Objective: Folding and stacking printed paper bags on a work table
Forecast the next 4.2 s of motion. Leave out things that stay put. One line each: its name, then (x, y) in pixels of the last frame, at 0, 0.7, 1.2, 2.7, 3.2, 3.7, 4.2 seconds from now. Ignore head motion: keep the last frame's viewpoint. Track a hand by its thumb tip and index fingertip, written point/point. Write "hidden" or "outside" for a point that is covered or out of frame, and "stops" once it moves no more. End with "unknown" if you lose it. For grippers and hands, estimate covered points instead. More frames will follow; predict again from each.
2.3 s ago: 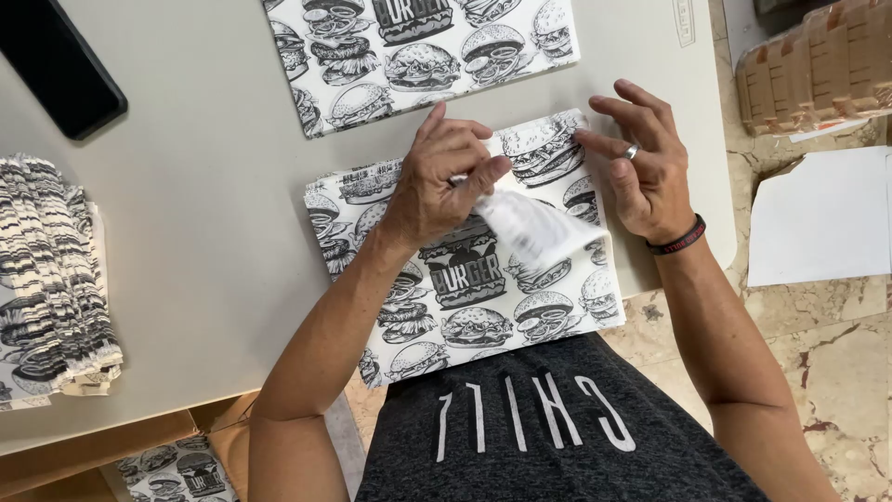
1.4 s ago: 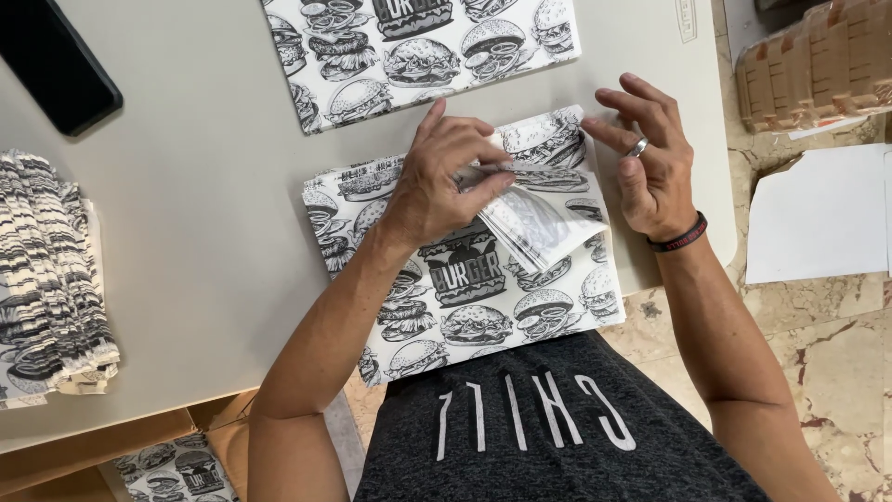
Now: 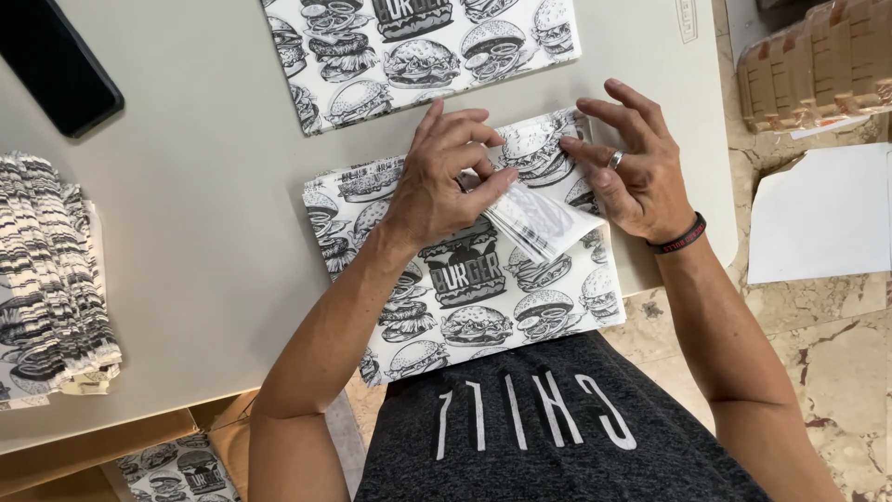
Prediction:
left hand: (512, 177)/(487, 185) (514, 176)/(490, 181) (505, 179)/(486, 179) (511, 175)/(487, 177) (513, 177)/(490, 188) (511, 174)/(496, 155) (514, 174)/(489, 184)
right hand: (598, 170)/(565, 146) (607, 164)/(571, 142) (624, 162)/(580, 132) (618, 168)/(578, 129) (601, 159)/(570, 141) (626, 162)/(581, 127) (605, 165)/(565, 142)

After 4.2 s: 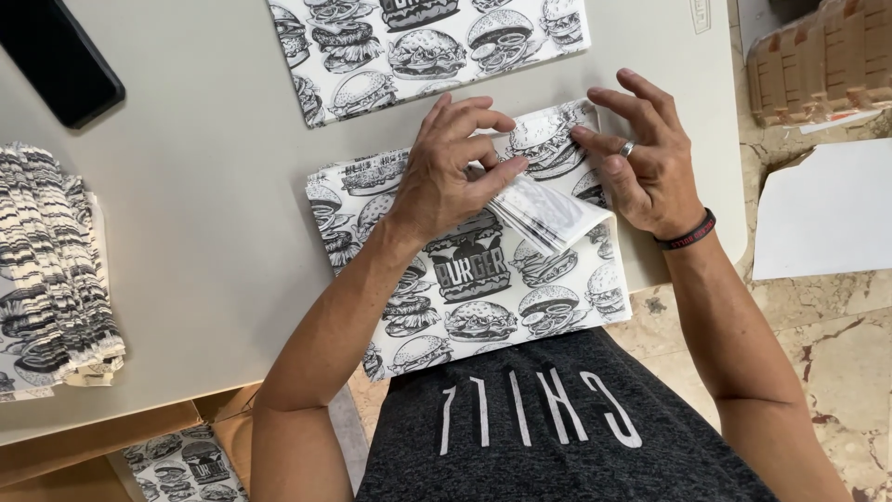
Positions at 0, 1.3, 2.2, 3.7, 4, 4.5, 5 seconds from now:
left hand: (521, 168)/(495, 178) (516, 162)/(502, 158) (520, 167)/(493, 176) (496, 180)/(504, 170) (517, 174)/(503, 177) (521, 173)/(505, 171) (518, 169)/(500, 178)
right hand: (616, 158)/(574, 135) (642, 154)/(593, 123) (626, 152)/(583, 129) (638, 165)/(609, 127) (612, 154)/(585, 127) (624, 189)/(577, 134) (623, 165)/(583, 130)

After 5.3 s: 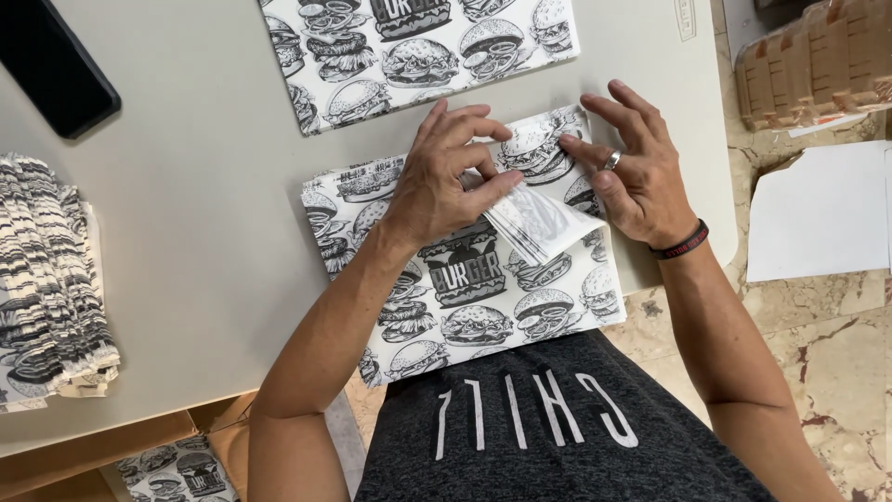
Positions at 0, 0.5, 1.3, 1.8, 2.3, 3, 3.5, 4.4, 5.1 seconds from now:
left hand: (517, 181)/(494, 184) (515, 176)/(488, 189) (512, 169)/(490, 182) (515, 173)/(494, 158) (512, 170)/(486, 183) (518, 179)/(510, 148) (514, 175)/(525, 158) (523, 183)/(485, 193) (516, 189)/(485, 192)
right hand: (603, 177)/(563, 142) (616, 172)/(576, 138) (617, 164)/(576, 137) (630, 163)/(586, 127) (604, 168)/(566, 139) (581, 173)/(585, 169) (578, 171)/(586, 177) (579, 200)/(580, 206) (597, 182)/(571, 141)

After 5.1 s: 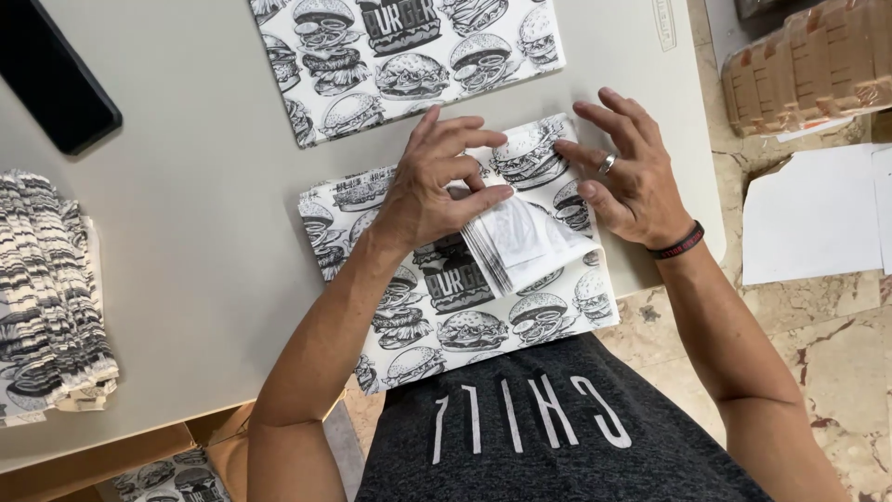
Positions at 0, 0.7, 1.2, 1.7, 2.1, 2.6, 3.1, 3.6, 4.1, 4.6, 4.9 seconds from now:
left hand: (507, 195)/(477, 198) (509, 204)/(499, 168) (508, 193)/(481, 194) (506, 194)/(483, 183) (503, 186)/(479, 190) (505, 190)/(484, 183) (503, 193)/(494, 178) (510, 183)/(506, 168) (485, 175)/(480, 199) (505, 195)/(483, 191) (502, 199)/(484, 192)
right hand: (584, 187)/(559, 147) (604, 177)/(569, 144) (591, 179)/(560, 148) (613, 180)/(579, 128) (598, 178)/(562, 144) (613, 177)/(575, 132) (615, 179)/(575, 138) (564, 198)/(567, 201) (606, 168)/(564, 134) (594, 176)/(548, 144) (615, 159)/(570, 131)

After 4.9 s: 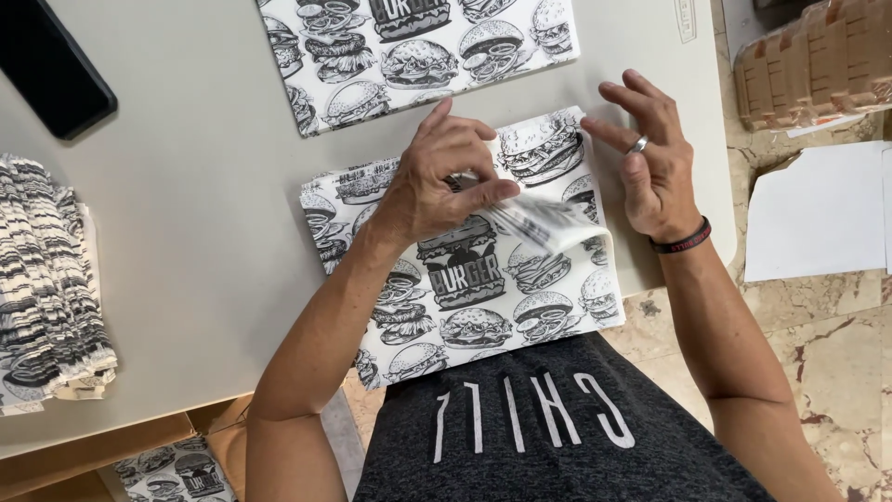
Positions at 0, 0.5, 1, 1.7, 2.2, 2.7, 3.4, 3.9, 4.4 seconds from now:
left hand: (511, 198)/(492, 189) (516, 188)/(492, 183) (514, 182)/(486, 188) (511, 183)/(491, 186) (514, 183)/(486, 185) (516, 179)/(488, 185) (510, 180)/(530, 153) (516, 187)/(514, 173) (512, 176)/(489, 180)
right hand: (631, 159)/(584, 127) (605, 180)/(562, 140) (612, 161)/(573, 137) (621, 164)/(577, 138) (605, 175)/(566, 145) (580, 165)/(590, 171) (576, 169)/(595, 178) (576, 172)/(604, 184) (612, 254)/(559, 198)

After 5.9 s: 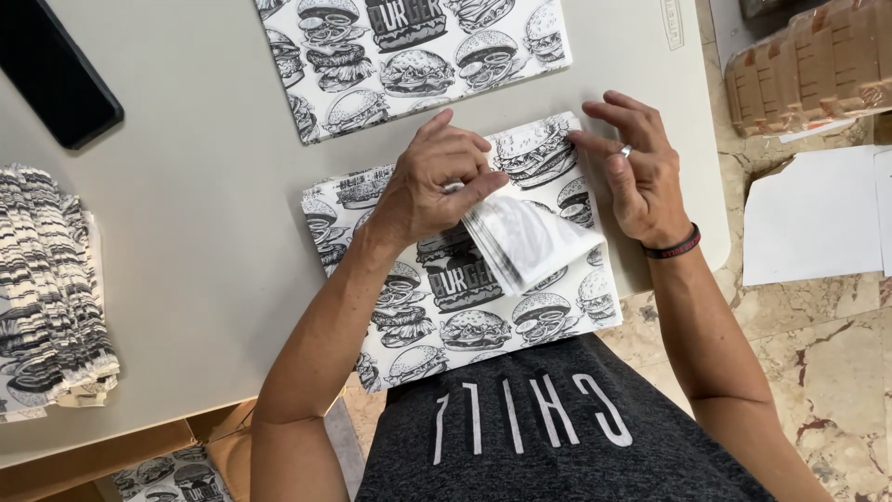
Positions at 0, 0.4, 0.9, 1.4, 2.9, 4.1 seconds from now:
right hand: (614, 158)/(572, 137) (588, 173)/(553, 148) (608, 156)/(566, 141) (606, 171)/(559, 145) (597, 161)/(559, 144) (599, 164)/(556, 146)

